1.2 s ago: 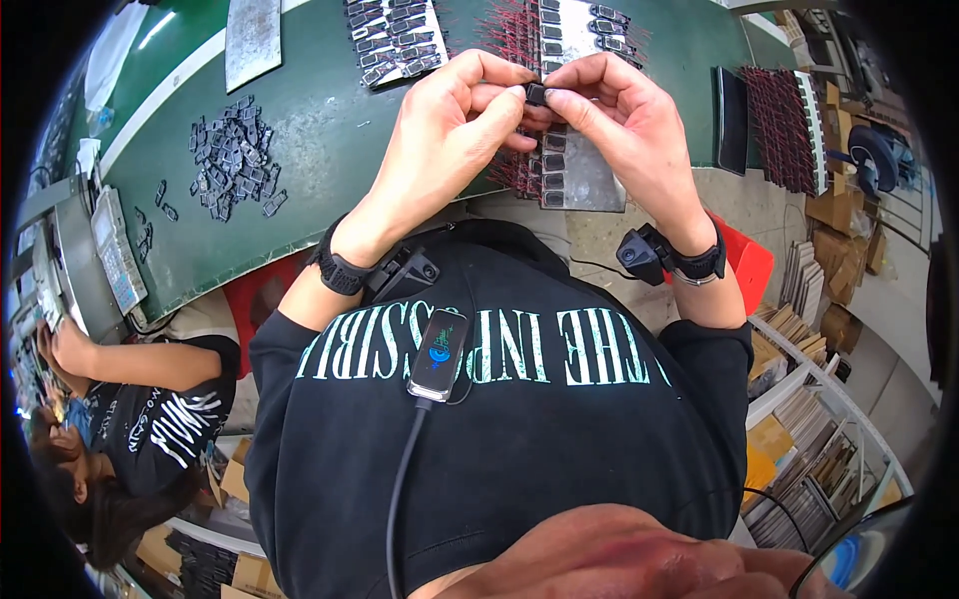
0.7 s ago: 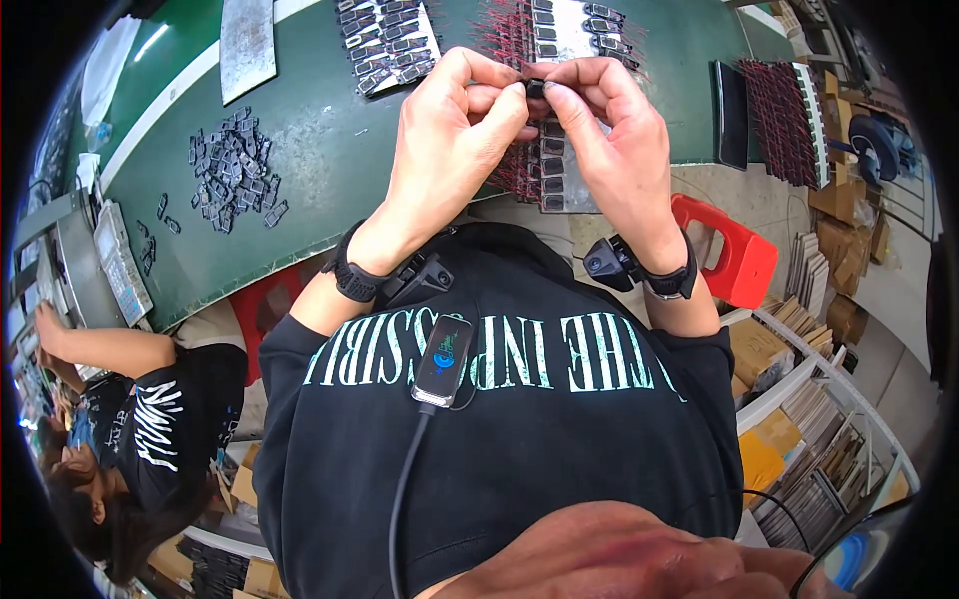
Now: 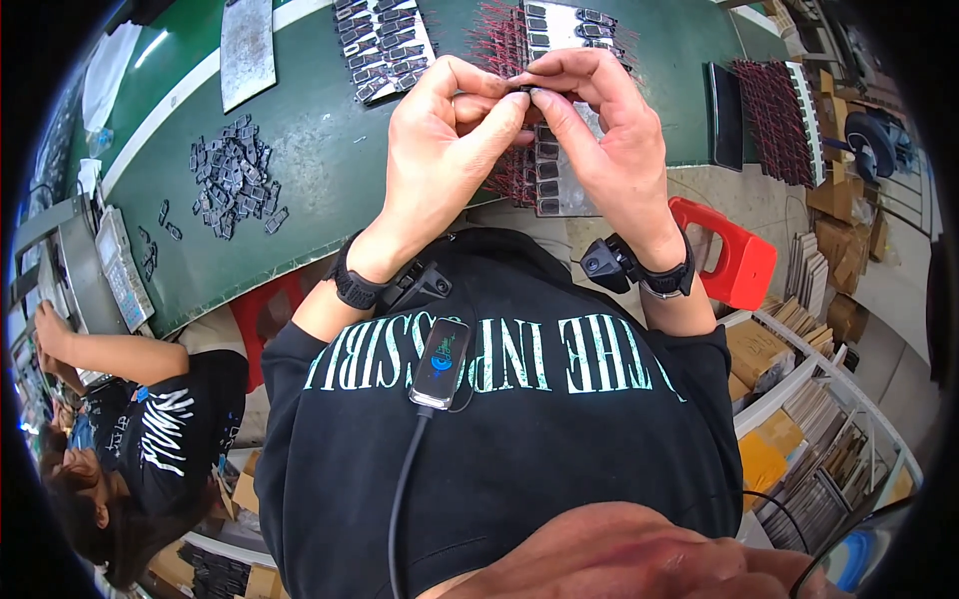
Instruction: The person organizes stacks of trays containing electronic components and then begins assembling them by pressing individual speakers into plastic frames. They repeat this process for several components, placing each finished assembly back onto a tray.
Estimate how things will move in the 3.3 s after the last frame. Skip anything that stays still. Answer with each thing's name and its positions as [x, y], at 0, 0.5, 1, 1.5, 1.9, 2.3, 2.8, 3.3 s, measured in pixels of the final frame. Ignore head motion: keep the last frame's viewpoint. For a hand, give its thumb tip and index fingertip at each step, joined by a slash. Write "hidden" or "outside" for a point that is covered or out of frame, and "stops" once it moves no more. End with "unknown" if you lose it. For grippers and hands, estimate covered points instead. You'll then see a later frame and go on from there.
small black speaker assembly: [526, 90] [537, 93] [612, 97] [613, 76] [614, 77] [610, 95] stops
left hand: [514, 100]/[502, 92] [514, 89]/[519, 83] [571, 127]/[574, 112] [577, 148]/[583, 134] [570, 146]/[575, 132] [463, 123]/[463, 108] [299, 186]/[290, 180] [306, 172]/[283, 150]
right hand: [547, 94]/[541, 66] [566, 96]/[556, 55] [626, 106]/[627, 90] [627, 77]/[625, 59] [620, 81]/[615, 57] [616, 60]/[611, 37] [556, 19]/[535, 3] [583, 11]/outside

